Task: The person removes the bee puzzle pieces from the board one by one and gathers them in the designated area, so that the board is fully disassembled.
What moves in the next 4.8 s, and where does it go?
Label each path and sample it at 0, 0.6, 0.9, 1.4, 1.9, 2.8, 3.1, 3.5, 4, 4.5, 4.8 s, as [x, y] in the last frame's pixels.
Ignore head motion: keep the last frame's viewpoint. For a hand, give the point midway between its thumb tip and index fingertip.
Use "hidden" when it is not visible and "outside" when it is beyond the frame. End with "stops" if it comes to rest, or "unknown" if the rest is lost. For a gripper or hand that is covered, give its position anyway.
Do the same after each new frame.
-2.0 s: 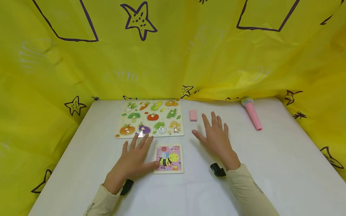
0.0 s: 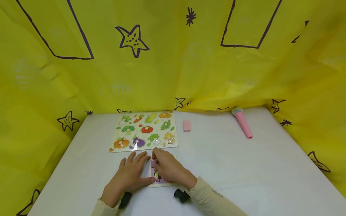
pink corner puzzle piece: [155, 161] [174, 152] [189, 150] [189, 147] [188, 145] [210, 144] stops
right hand: [156, 163] [174, 152] [191, 148] [193, 144] [192, 144] [213, 142] [212, 142] [198, 144] [172, 155] [160, 166] [161, 167]

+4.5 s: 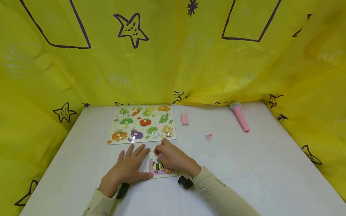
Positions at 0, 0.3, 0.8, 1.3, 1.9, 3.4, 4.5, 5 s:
pink puzzle piece with red heart: [159, 154] [160, 155] [159, 153] [158, 153] [158, 152] [205, 136] [220, 136] [219, 136]
right hand: [158, 158] [159, 159] [159, 157] [159, 155] [158, 153] [209, 136] [223, 136] [223, 136]

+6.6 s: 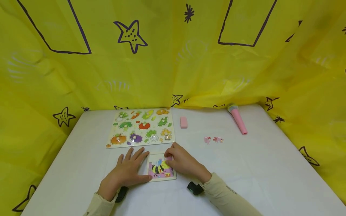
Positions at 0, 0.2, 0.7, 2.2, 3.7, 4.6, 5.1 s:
pink puzzle piece with bee antennae: [169, 158] [169, 158] [169, 158] [196, 144] [230, 139] stops
right hand: [168, 161] [168, 162] [169, 160] [200, 144] [232, 139] [201, 139] [179, 148]

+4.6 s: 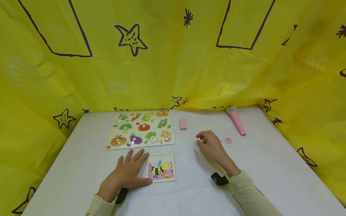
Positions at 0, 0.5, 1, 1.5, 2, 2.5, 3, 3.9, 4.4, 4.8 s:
pink puzzle piece with bee tail: [152, 167] [152, 167] [152, 167] [153, 168] [153, 167] [152, 167] [169, 161] [206, 151] [210, 151] [210, 150]
right hand: [200, 140] [179, 150] [161, 162] [154, 170] [154, 170] [153, 165] [170, 159] [211, 148] [216, 149] [215, 150]

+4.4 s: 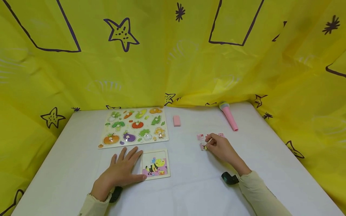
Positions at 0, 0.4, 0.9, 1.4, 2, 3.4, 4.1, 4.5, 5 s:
puzzle piece with bee stripes and blue wing: [155, 164] [155, 164] [155, 164] [155, 164] [154, 164] [154, 163] [173, 155] [188, 152] [204, 149]
right hand: [209, 144] [209, 145] [202, 144] [177, 153] [157, 163] [156, 159] [176, 152] [192, 148] [209, 145]

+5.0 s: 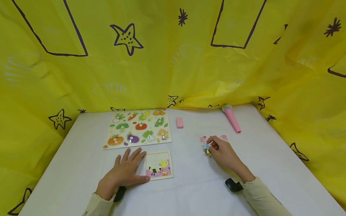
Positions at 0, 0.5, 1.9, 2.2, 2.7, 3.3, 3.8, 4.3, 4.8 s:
puzzle piece with bee stripes and blue wing: [207, 150] [216, 148] stops
puzzle piece with yellow bee face: [165, 163] [165, 163] [165, 163] [165, 163] [165, 163] [164, 163] [164, 163] [173, 158] [192, 152]
right hand: [211, 146] [221, 146] [197, 146] [183, 151] [167, 163] [165, 166] [166, 163] [175, 157] [195, 151]

